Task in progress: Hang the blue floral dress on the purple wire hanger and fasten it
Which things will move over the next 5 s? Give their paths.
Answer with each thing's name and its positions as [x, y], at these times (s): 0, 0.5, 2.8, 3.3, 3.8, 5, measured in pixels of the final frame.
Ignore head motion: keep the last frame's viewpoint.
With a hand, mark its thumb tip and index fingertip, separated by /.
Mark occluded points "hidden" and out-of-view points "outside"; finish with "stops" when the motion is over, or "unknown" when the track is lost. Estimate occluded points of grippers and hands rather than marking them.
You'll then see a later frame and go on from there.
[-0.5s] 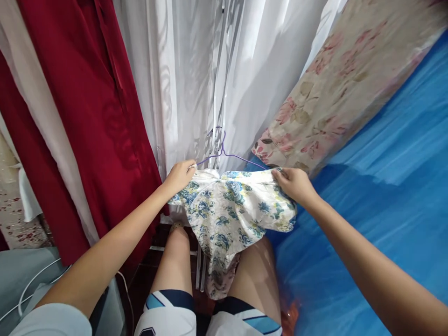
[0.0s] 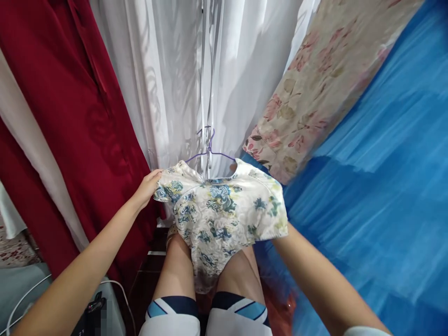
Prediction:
blue floral dress: [218, 213] [207, 215] hidden hidden [188, 216] [197, 211]
left hand: [164, 174]/[166, 172] [150, 181]/[153, 179] unknown

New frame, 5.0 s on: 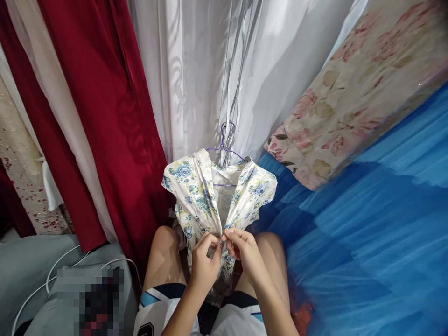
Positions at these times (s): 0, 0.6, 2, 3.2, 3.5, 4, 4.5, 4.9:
blue floral dress: [216, 207] [211, 193] [220, 200] [224, 198] [224, 214] [225, 245] [238, 259] [232, 218]
left hand: [219, 244]/[221, 250] [223, 238]/[224, 242] [230, 256]/[230, 261] [176, 183]/[177, 185] [189, 192]/[189, 194] [231, 225]/[229, 209] [201, 265]/[198, 259] [209, 236]/[199, 236]
right hand: [226, 228]/[225, 242] [227, 180]/[228, 191] [234, 168]/[228, 174] [225, 206]/[227, 217] [232, 225]/[233, 237] [217, 236]/[211, 227] [261, 233]/[261, 231] [258, 163]/[257, 166]

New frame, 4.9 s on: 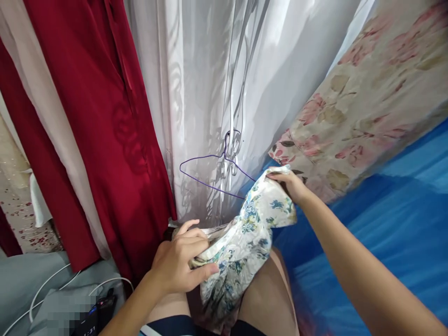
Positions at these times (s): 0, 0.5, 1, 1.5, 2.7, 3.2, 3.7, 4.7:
blue floral dress: [242, 243] [224, 219] [221, 211] [224, 213] [159, 263] [231, 226] [225, 227] [221, 231]
purple wire hanger: [221, 173] [221, 173] [218, 164] [223, 164] [179, 201] [260, 168] [234, 173] [246, 163]
left hand: [215, 267]/[203, 267] [177, 202]/[177, 203] [179, 177]/[183, 174] [188, 161]/[189, 151] [213, 185]/[210, 193] unknown
right hand: [267, 176]/[266, 179] [254, 180]/[247, 173] [250, 181]/[241, 178] [256, 181]/[248, 180] [233, 231]/[233, 190] [283, 211]/[292, 179] [274, 209]/[271, 172] [247, 255]/[245, 272]

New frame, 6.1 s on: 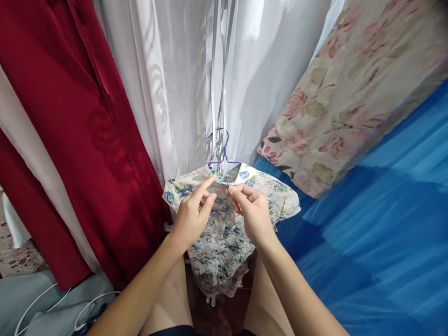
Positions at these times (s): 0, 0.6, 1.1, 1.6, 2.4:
blue floral dress: [223, 219] [219, 200] [239, 215] [242, 261] [252, 296]
left hand: [216, 200]/[220, 187] [163, 174]/[166, 181] [196, 208]/[199, 213] [239, 250]/[243, 225] [228, 271]/[222, 275]
right hand: [231, 187]/[229, 196] [221, 203]/[226, 214] [250, 231]/[253, 234] unknown

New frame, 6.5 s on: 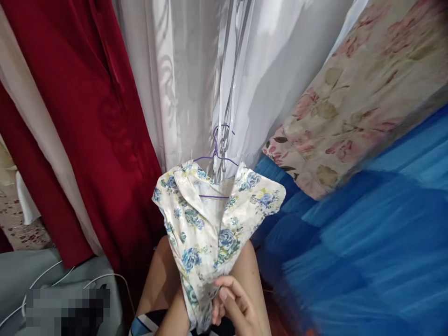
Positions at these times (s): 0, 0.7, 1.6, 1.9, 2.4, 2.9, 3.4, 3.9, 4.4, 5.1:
blue floral dress: hidden [209, 223] [216, 214] [216, 215] [215, 218] [215, 214] [217, 213] [221, 217] [220, 216] [214, 217]
right hand: [224, 288]/[214, 286] [222, 260]/[227, 272] [214, 268]/[222, 281] [216, 271]/[224, 285] [213, 274]/[224, 288] [216, 274]/[223, 290] [215, 276]/[224, 290] [209, 275]/[218, 293] [213, 276]/[223, 293] [215, 183]/[216, 192]

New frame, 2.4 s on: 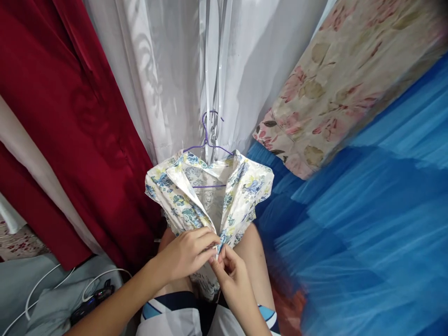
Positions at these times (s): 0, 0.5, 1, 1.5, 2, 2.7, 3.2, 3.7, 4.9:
blue floral dress: [209, 205] [209, 202] [211, 201] [214, 205] [214, 203] [207, 205] [205, 185] [221, 198] [221, 264]
left hand: [215, 250]/[220, 251] [212, 252]/[225, 253] [215, 255]/[222, 259] [205, 219]/[211, 219] [202, 157]/[204, 158] [202, 171]/[207, 166] [148, 163]/[147, 163] [168, 184]/[173, 186] [237, 255]/[241, 230]
right hand: [210, 257]/[221, 268] [213, 257]/[221, 269] [213, 259]/[222, 269] [207, 258]/[217, 272] [211, 259]/[221, 272] [206, 171]/[208, 181] [207, 200]/[214, 210] [224, 227]/[233, 238] [221, 253]/[215, 251]

